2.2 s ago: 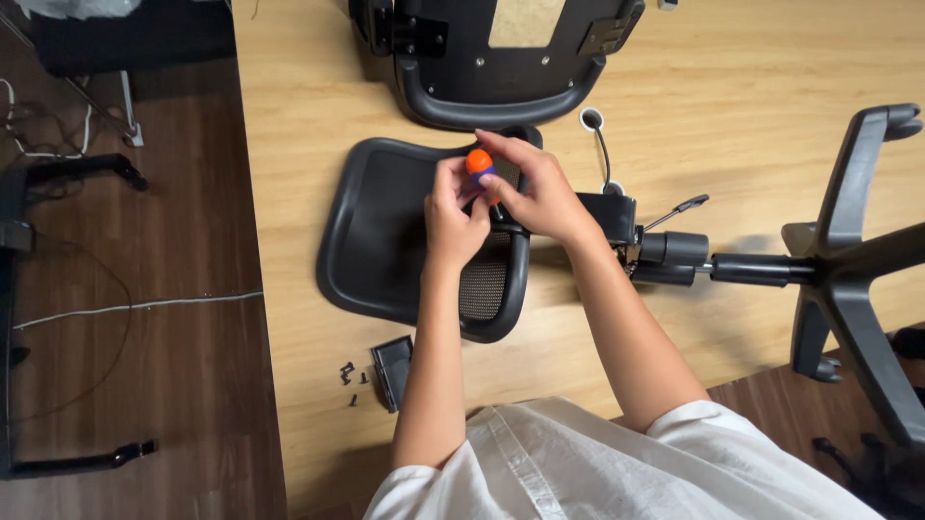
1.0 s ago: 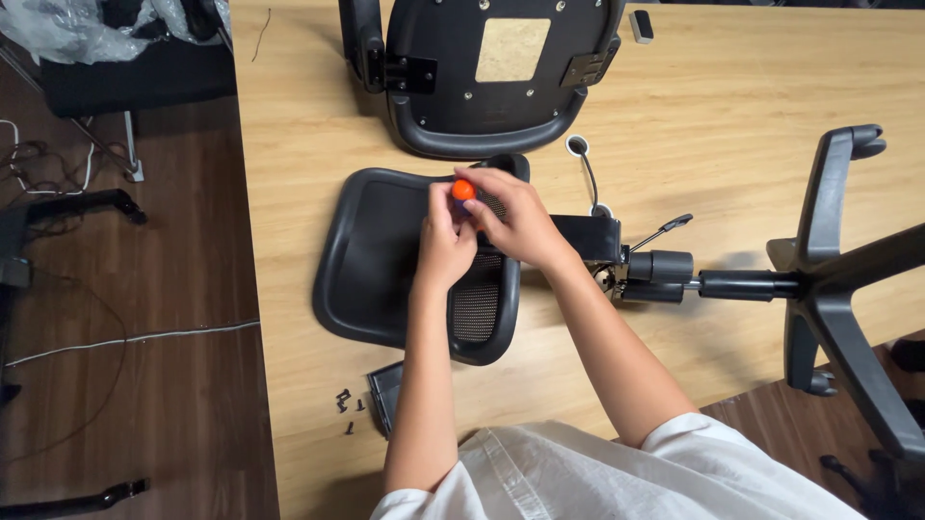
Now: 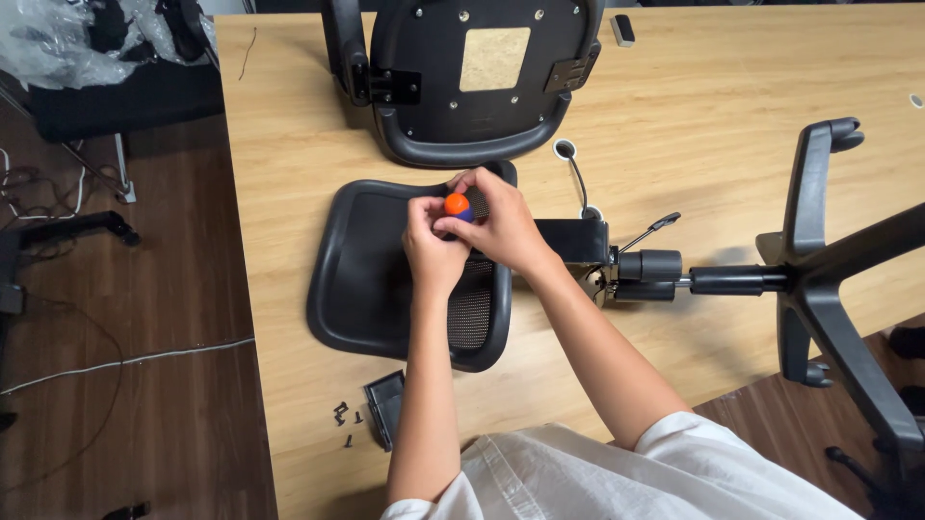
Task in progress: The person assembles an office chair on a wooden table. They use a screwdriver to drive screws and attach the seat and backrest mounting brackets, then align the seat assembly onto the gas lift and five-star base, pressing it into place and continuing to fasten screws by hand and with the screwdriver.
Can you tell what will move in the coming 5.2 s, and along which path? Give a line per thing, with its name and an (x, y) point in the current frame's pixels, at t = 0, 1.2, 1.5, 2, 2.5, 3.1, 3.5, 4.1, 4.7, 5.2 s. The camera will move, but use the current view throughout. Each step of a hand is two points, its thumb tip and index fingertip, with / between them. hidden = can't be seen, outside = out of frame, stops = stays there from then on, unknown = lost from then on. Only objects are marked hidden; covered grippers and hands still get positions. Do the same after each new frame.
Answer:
orange and blue screwdriver: (458, 211) (459, 211) (459, 215) (460, 215) (467, 229) (491, 228) (495, 223) (474, 247) (444, 267) (363, 329)
black mesh chair backrest with attached bracket and wheeled base: (419, 273) (419, 273) (419, 273) (419, 273) (419, 273) (426, 257) (420, 240) (416, 246) (418, 237) (418, 237)
left hand: (475, 218)/(442, 204) (472, 221)/(442, 205) (467, 222)/(449, 204) (462, 223)/(451, 202) (475, 242)/(454, 220) (513, 319)/(480, 295) (500, 314)/(485, 284) (501, 311)/(489, 291) (425, 328)/(419, 321) (357, 376)/(349, 363)
right hand: (440, 224)/(460, 191) (461, 214)/(449, 184) (464, 215)/(447, 182) (456, 228)/(450, 191) (462, 242)/(465, 209) (486, 236)/(488, 204) (490, 233)/(493, 206) (469, 255)/(467, 228) (437, 273)/(438, 246) (358, 337)/(363, 310)

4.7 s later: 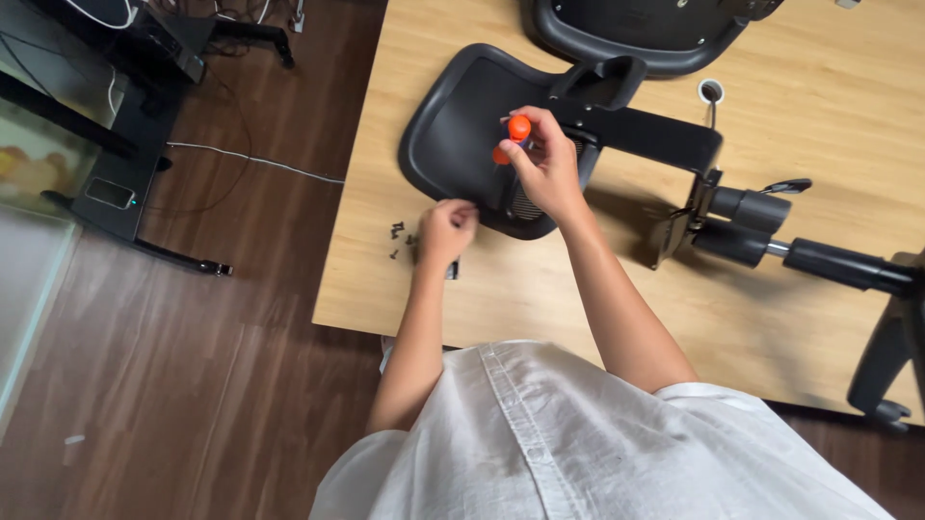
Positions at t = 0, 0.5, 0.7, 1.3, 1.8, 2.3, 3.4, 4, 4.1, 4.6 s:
orange and blue screwdriver: (512, 139) (421, 178) (423, 186) (428, 194) (436, 196) (433, 195) (505, 128) (562, 45) (560, 28) (544, 12)
small black screw: hidden hidden hidden hidden (398, 222) (398, 231) (476, 149) (529, 92) stops
left hand: (474, 215)/(472, 206) (402, 243)/(400, 230) (411, 247)/(405, 236) (416, 238)/(412, 232) (401, 227)/(401, 212) (398, 233)/(405, 224) (475, 151)/(474, 143) (526, 91)/(527, 84) (528, 90)/(529, 82) (532, 97)/(532, 87)
right hand: (503, 142)/(513, 115) (414, 183)/(426, 162) (417, 190)/(430, 171) (419, 195)/(434, 178) (429, 196)/(442, 178) (424, 197)/(437, 179) (501, 133)/(519, 108) (557, 52)/(578, 25) (554, 34)/(575, 7) (537, 17)/outside

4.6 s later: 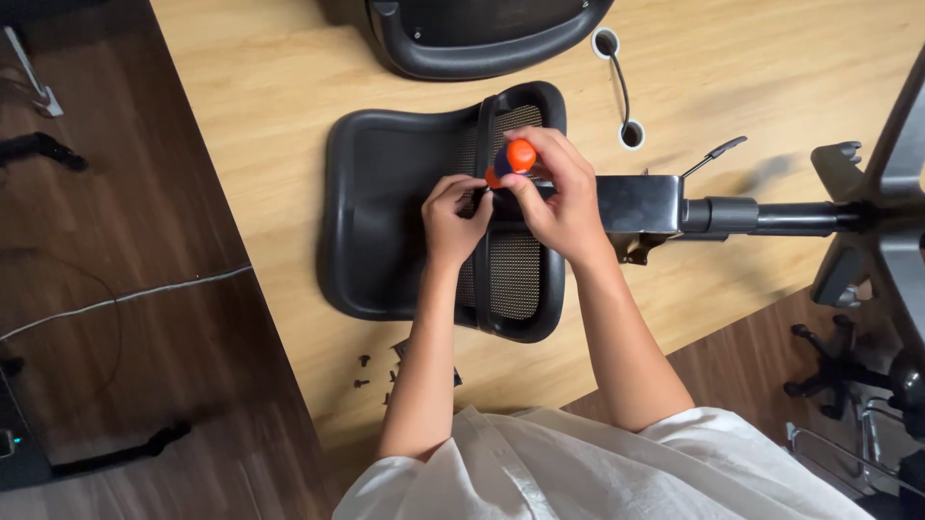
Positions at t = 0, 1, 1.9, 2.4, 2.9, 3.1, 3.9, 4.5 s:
orange and blue screwdriver: (507, 163) (480, 146) (473, 164) (462, 155) (470, 164) (469, 175) (482, 151) (458, 153)
right hand: (501, 172)/(512, 131) (458, 157)/(478, 113) (454, 175)/(443, 139) (437, 169)/(446, 122) (477, 178)/(438, 134) (476, 177)/(444, 155) (446, 169)/(484, 119) (467, 168)/(447, 116)

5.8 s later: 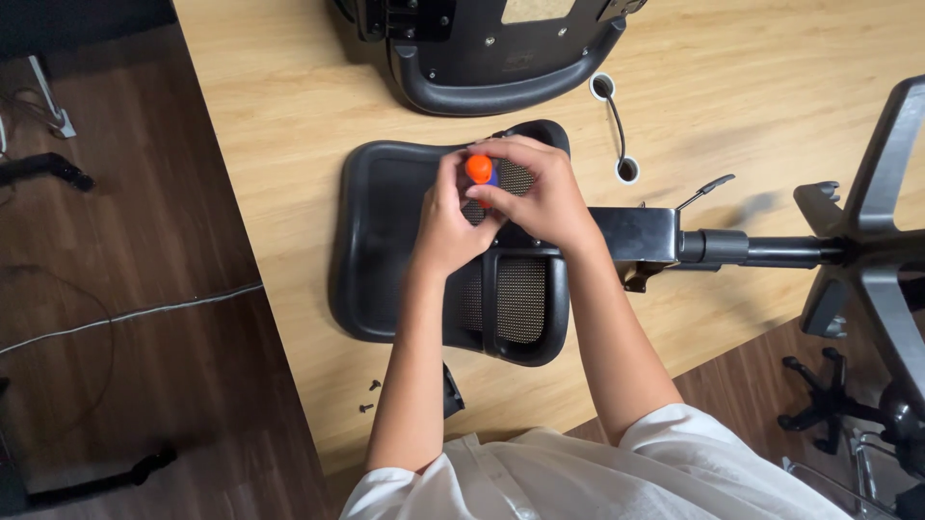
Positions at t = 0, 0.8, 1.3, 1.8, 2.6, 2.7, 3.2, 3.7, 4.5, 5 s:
right hand: (473, 196)/(475, 150) (460, 193)/(466, 153) (463, 193)/(468, 151) (460, 192)/(473, 157) (482, 184)/(470, 134) (476, 186)/(467, 131) (483, 183)/(473, 130) (473, 187)/(469, 139) (477, 176)/(475, 139) (477, 179)/(469, 139)

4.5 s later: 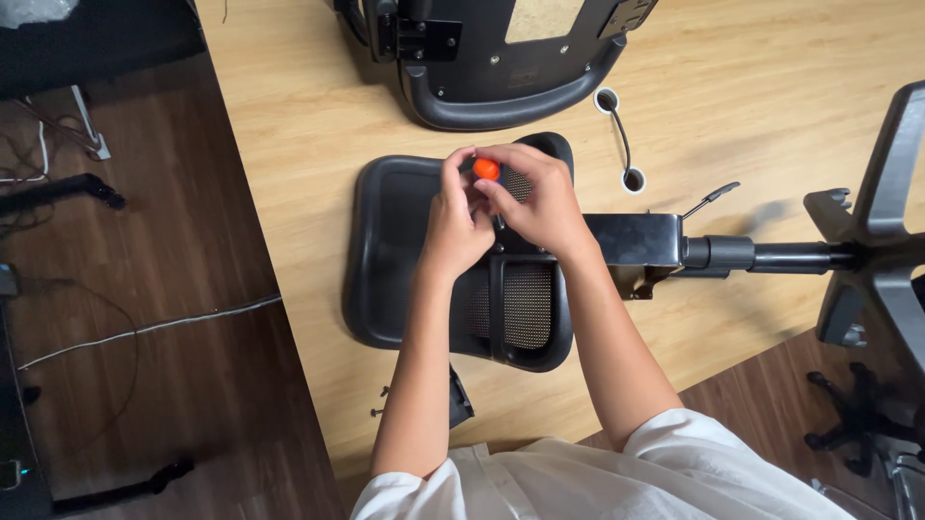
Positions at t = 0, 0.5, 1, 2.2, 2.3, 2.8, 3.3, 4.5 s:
orange and blue screwdriver: (487, 178) (483, 179) (492, 173) (481, 179) (481, 182) (478, 178) (482, 181) (507, 354)
left hand: (491, 202)/(470, 151) (491, 195)/(471, 153) (495, 192)/(471, 161) (492, 190)/(468, 161) (489, 192)/(468, 159) (493, 189)/(469, 174) (493, 190)/(473, 176) (497, 339)/(476, 319)
right hand: (482, 185)/(481, 149) (483, 188)/(474, 150) (484, 179)/(478, 141) (484, 184)/(465, 151) (488, 187)/(464, 154) (483, 188)/(466, 142) (473, 197)/(473, 145) (495, 349)/(497, 304)

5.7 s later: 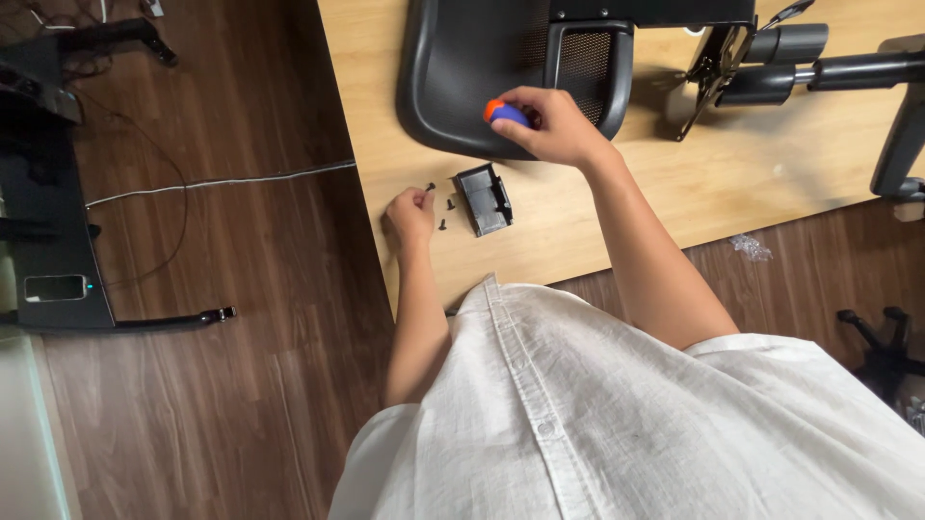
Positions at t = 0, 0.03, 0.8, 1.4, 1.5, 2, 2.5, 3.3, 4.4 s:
orange and blue screwdriver: (510, 117) (514, 111) (564, 72) (519, 176) (523, 189) (522, 196) (534, 193) stops
black rectangular plastic cover: (483, 199) (483, 199) (483, 199) (492, 203) (492, 203) (491, 136) (519, 83) outside outside
left hand: (431, 197)/(427, 196) (431, 190)/(427, 190) (435, 174)/(432, 175) (465, 182)/(465, 177) (461, 180)/(463, 178) (449, 154)/(444, 141) (467, 108)/(476, 122) outside/(550, 10) outside/(559, 0)
right hand: (496, 126)/(498, 105) (502, 118)/(503, 100) (551, 73)/(553, 61) (522, 192)/(518, 169) (529, 202)/(522, 182) (525, 204)/(523, 189) (542, 126)/(551, 121) (598, 13)/outside outside

